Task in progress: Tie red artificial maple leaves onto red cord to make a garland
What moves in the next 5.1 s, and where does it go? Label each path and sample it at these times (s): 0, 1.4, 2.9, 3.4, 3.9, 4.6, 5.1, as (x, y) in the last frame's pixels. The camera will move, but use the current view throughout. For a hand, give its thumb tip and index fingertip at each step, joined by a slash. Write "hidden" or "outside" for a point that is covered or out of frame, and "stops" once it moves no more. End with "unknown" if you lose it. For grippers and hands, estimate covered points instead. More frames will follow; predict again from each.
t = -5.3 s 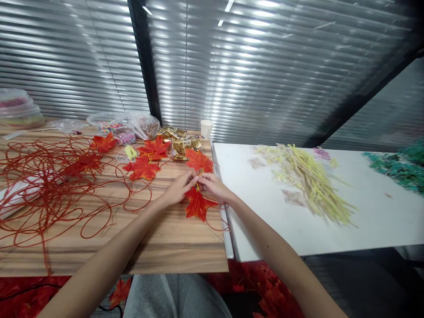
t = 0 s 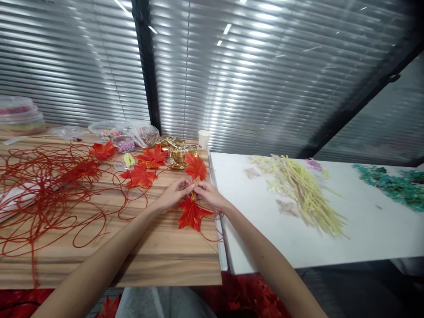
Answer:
right hand: (193, 187)/(192, 192) (196, 188)/(194, 191) (199, 182)/(197, 182) (198, 189)/(202, 183) (198, 191)/(205, 197) (198, 190)/(203, 191) (198, 187)/(206, 183)

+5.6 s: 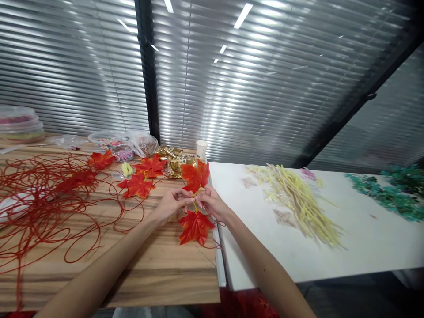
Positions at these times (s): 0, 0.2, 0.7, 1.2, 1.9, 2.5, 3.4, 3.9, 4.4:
right hand: (196, 198)/(203, 194) (196, 198)/(203, 194) (195, 200)/(203, 195) (195, 200)/(202, 197) (195, 198)/(199, 201) (194, 196)/(197, 199) (192, 196)/(193, 199) (192, 196)/(191, 195) (192, 195)/(191, 195)

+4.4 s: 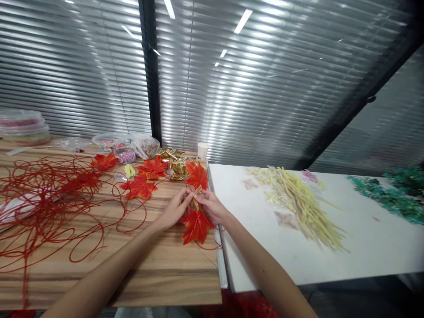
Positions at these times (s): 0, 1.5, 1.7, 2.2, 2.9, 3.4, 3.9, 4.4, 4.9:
right hand: (194, 197)/(193, 196) (195, 198)/(195, 198) (195, 197)/(193, 198) (195, 197)/(196, 199) (196, 195)/(204, 194) (197, 195)/(200, 192) stops

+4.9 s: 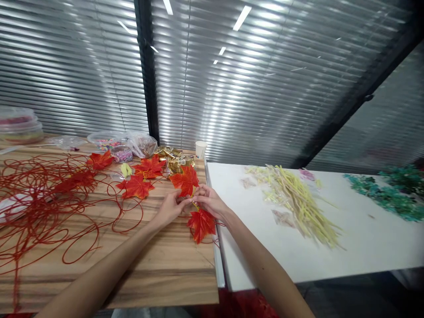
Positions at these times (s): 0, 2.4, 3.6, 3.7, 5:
red maple leaf pair on a yellow stem: (195, 202) (149, 171) (193, 188) (193, 188) (198, 171)
short red cord: (211, 240) (199, 195) (191, 218) (191, 218) (196, 212)
left hand: (194, 199)/(190, 199) (146, 168)/(146, 171) (179, 188)/(181, 189) (178, 187)/(180, 188) (176, 182)/(183, 172)
right hand: (195, 200)/(196, 190) (212, 183)/(210, 181) (201, 197)/(198, 196) (201, 198)/(199, 199) (210, 181)/(200, 177)

